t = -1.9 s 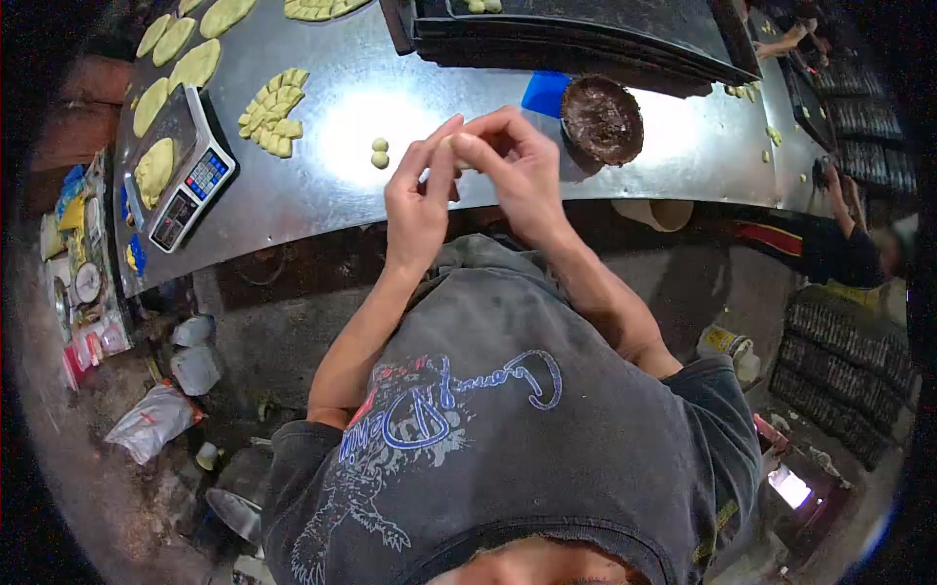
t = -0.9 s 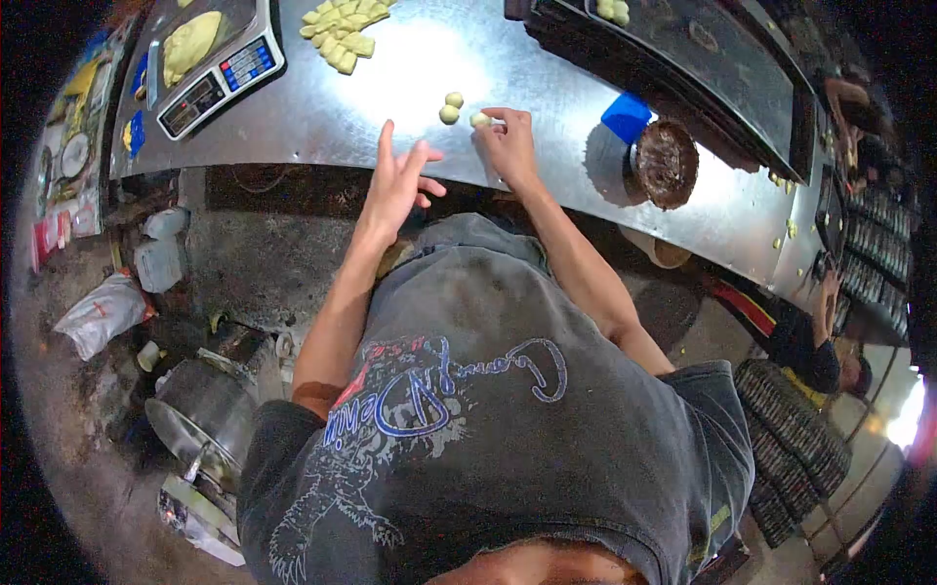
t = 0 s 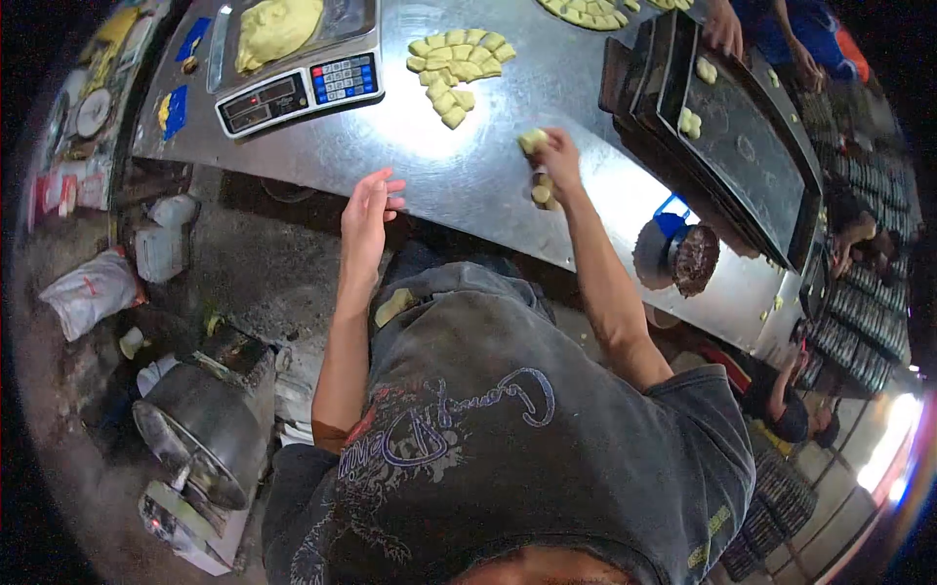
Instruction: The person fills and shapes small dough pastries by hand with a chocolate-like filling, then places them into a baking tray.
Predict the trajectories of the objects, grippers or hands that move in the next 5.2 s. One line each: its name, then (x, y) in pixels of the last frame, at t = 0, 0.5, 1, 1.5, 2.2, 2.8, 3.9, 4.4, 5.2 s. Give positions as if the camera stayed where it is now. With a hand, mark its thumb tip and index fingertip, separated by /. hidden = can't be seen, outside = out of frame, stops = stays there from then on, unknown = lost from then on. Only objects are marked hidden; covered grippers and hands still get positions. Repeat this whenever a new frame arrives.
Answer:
small filled dough ball: (531, 142) (636, 207) (710, 270) (706, 273) (696, 278) (674, 288) (648, 235) (648, 269) (568, 196)
left hand: (379, 181)/(391, 172) (651, 244)/(654, 217) (634, 303)/(634, 278) (623, 298)/(618, 277) (671, 298)/(676, 278) (670, 290)/(670, 275) (643, 228)/(645, 218) (661, 236)/(653, 265) (541, 199)/(542, 168)
right hand: (536, 141)/(538, 131) (622, 224)/(611, 206) (718, 271)/(713, 267) (678, 257)/(677, 253) (719, 273)/(708, 265) (677, 284)/(663, 288) (644, 249)/(661, 232) (657, 240)/(645, 243) (557, 210)/(572, 186)

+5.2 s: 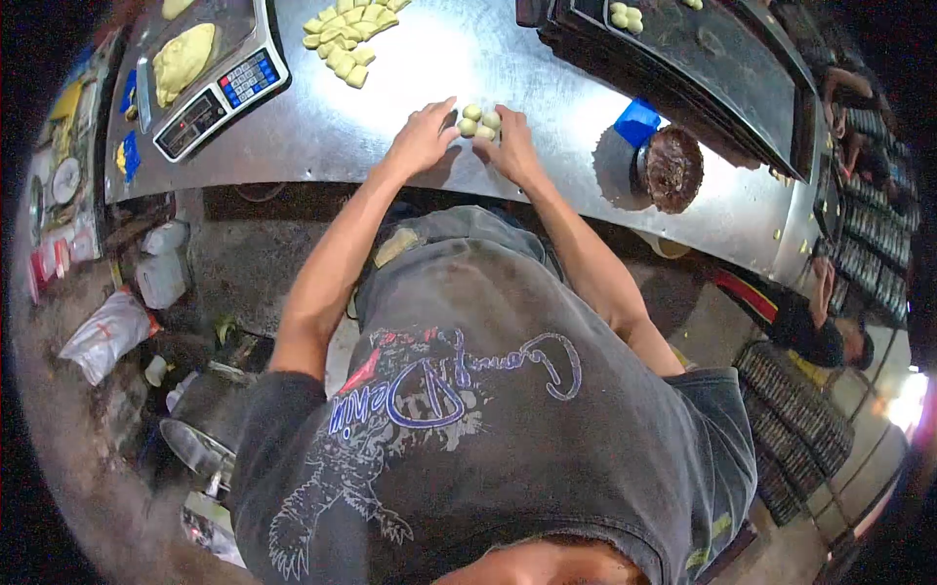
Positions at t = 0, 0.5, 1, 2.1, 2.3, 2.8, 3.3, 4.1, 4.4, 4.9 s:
small filled dough ball: (471, 113) (472, 124) (521, 110) (683, 48) stops
small filled dough ball: (467, 127) (464, 136) (518, 121) (682, 57) stops
small filled dough ball: (483, 133) (472, 142) (531, 128) (693, 63) stops
small filled dough ball: (490, 120) (481, 133) (535, 119) (695, 52) stops
small filled dough ball: hidden hidden hidden (354, 59) (353, 54) (369, 105) (635, 213) (654, 164) (572, 131) (504, 126)
left hand: (457, 130)/(453, 98) (469, 152)/(470, 105) (349, 171)/(342, 165) (295, 211)/(294, 202) (274, 214)/(273, 203) (329, 46)/(356, 30) (674, 245)/(692, 187) (586, 197)/(585, 170) (583, 173)/(585, 148) (500, 142)/(511, 109)
right hand: (484, 139)/(497, 110) (478, 148)/(469, 113) (516, 126)/(521, 105) (354, 69)/(349, 61) (355, 62)/(347, 53) (373, 128)/(361, 91) (662, 194)/(646, 184) (683, 159)/(668, 163) (630, 160)/(610, 127) (538, 121)/(515, 120)

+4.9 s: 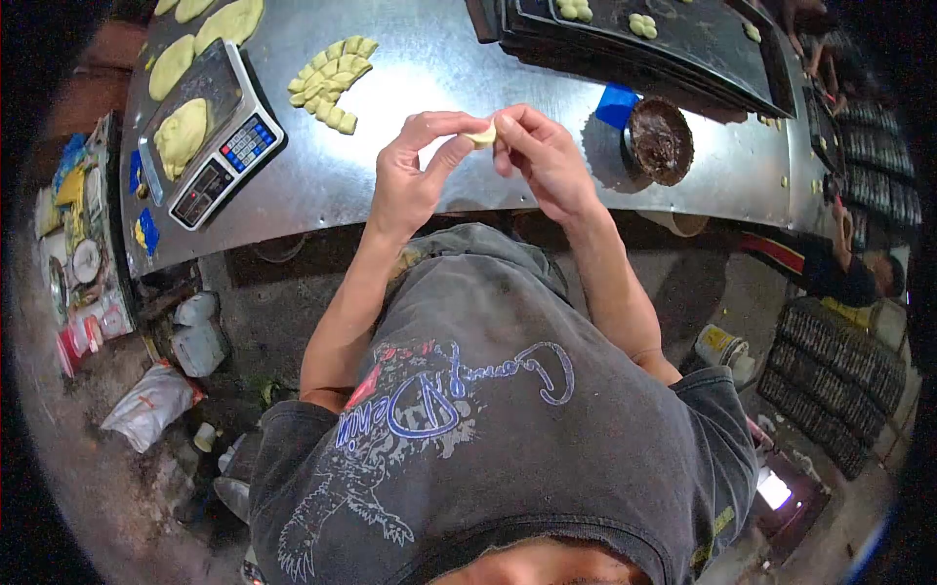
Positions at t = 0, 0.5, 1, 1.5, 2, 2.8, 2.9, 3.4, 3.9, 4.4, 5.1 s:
small filled dough ball: (482, 133) (525, 153) (581, 157) (572, 182) (524, 143) (509, 132) stops
small filled dough ball: hidden hidden hidden hidden hidden (330, 125) (356, 136) (537, 126) (666, 205) (643, 144) (572, 133)
left hand: (474, 143)/(476, 112) (550, 116)/(563, 133) (643, 173)/(636, 149) (586, 170)/(616, 179) (487, 132)/(490, 130) (245, 245)/(257, 226) (260, 227)/(274, 209) (522, 128)/(513, 128) (692, 229)/(692, 187) (620, 146)/(626, 162) (575, 152)/(558, 129)
right hand: (504, 117)/(485, 123) (552, 180)/(567, 173) (630, 173)/(628, 163) (608, 173)/(607, 170) (523, 166)/(530, 132) (338, 128)/(329, 105) (358, 141)/(354, 121) (547, 140)/(547, 108) (674, 191)/(667, 180) (650, 145)/(644, 150) (591, 152)/(580, 119)

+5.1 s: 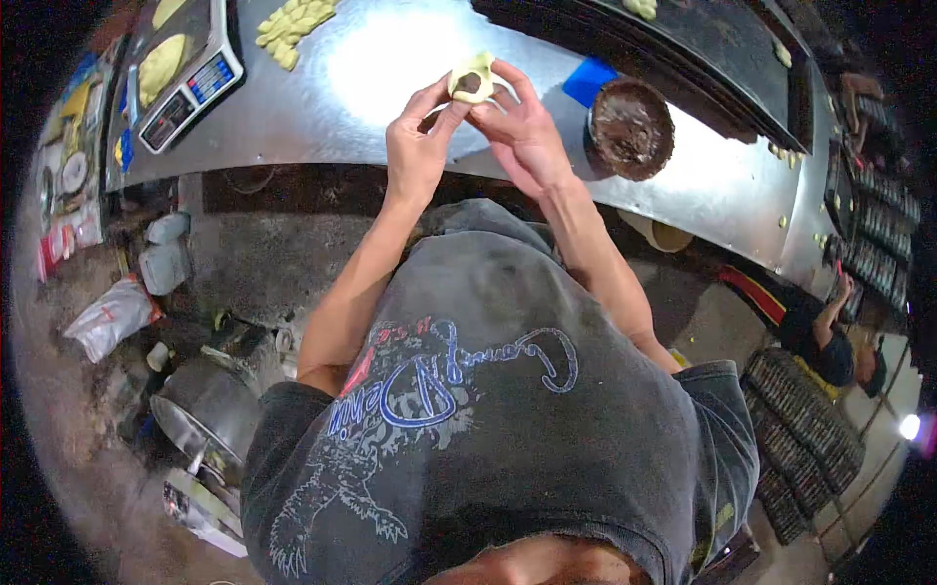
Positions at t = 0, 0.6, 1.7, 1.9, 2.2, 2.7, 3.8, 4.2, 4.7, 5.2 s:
small filled dough ball: (470, 80) (377, 74) (534, 134) (532, 143) (470, 130) (453, 95) (436, 112) stops
small filled dough ball: hidden hidden hidden hidden hidden hidden (289, 110) (437, 69) (612, 172) (542, 126)
left hand: (465, 101)/(458, 76) (379, 61)/(375, 59) (509, 93)/(553, 137) (495, 107)/(550, 135) (421, 100)/(487, 127) (316, 101)/(337, 96) (273, 106)/(283, 96) (432, 58)/(428, 40) (614, 217)/(622, 126) (583, 116)/(579, 131)
right hand: (482, 102)/(486, 66) (380, 76)/(382, 62) (545, 142)/(555, 127) (542, 109)/(536, 111) (472, 136)/(469, 103) (440, 99)/(454, 76) (289, 97)/(295, 97) (438, 76)/(438, 65) (628, 149)/(615, 151) (631, 116)/(617, 126)

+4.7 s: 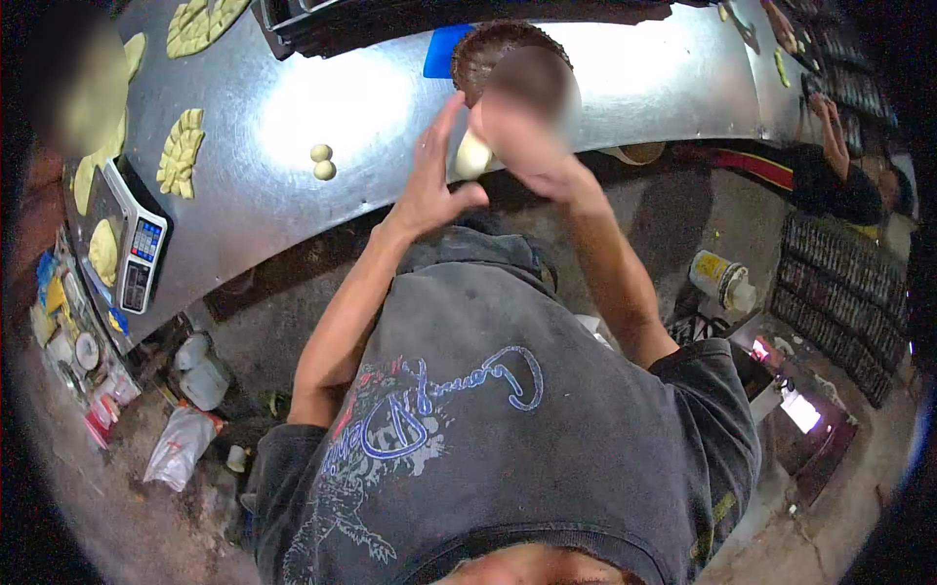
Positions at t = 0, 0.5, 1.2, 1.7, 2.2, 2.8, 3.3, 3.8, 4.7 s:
small filled dough ball: (473, 152) (367, 162) (224, 197) (185, 236) (230, 197) (318, 189) (337, 164) hidden hidden
small filled dough ball: hidden hidden hidden hidden hidden hidden hidden (145, 230) (165, 247)
left hand: (494, 201)/(454, 100) (434, 102)/(455, 111) (218, 213)/(221, 191) (159, 221)/(187, 205) (215, 203)/(216, 166) (254, 211)/(340, 197) (252, 245)/(269, 226) (175, 299)/(183, 282) (175, 239)/(172, 223)
right hand: (474, 118)/(467, 127) (486, 69)/(486, 86) (222, 214)/(227, 204) (170, 277)/(165, 263) (222, 183)/(235, 172) (301, 178)/(313, 172) (331, 171)/(336, 153) (213, 199)/(216, 186) (182, 248)/(179, 228)

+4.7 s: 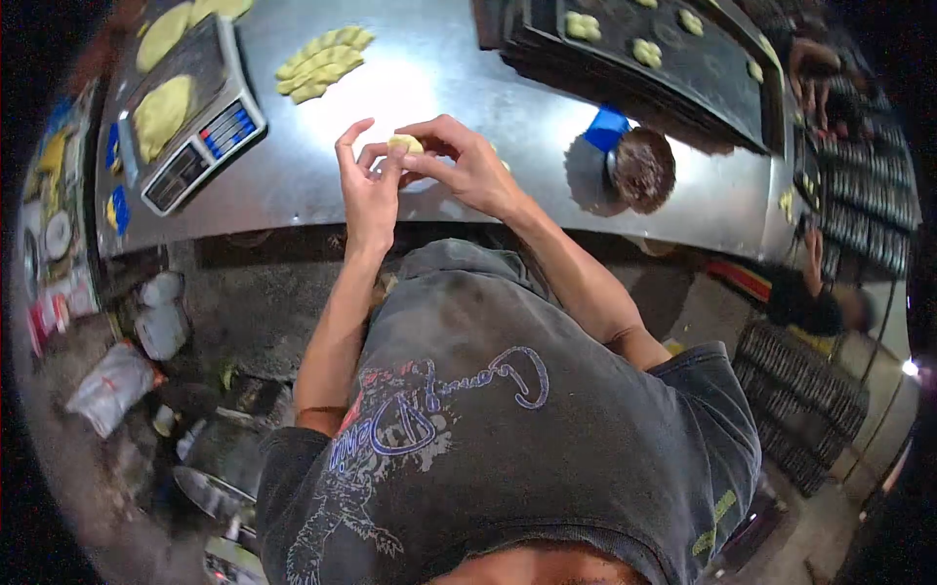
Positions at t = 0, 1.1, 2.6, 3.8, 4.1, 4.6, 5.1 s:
small filled dough ball: (406, 145) (630, 168) (582, 186) (562, 217) (523, 208) (510, 159) (516, 160)
left hand: (400, 143)/(379, 124) (576, 227)/(569, 212) (565, 152)/(558, 167) (522, 186)/(557, 197) (498, 183)/(506, 182) (486, 170)/(499, 138) (491, 162)/(464, 133)
right hand: (409, 159)/(404, 136) (626, 166)/(623, 165) (571, 200)/(581, 180) (554, 183)/(549, 187) (521, 207)/(518, 190) (500, 175)/(504, 153) (495, 177)/(508, 131)

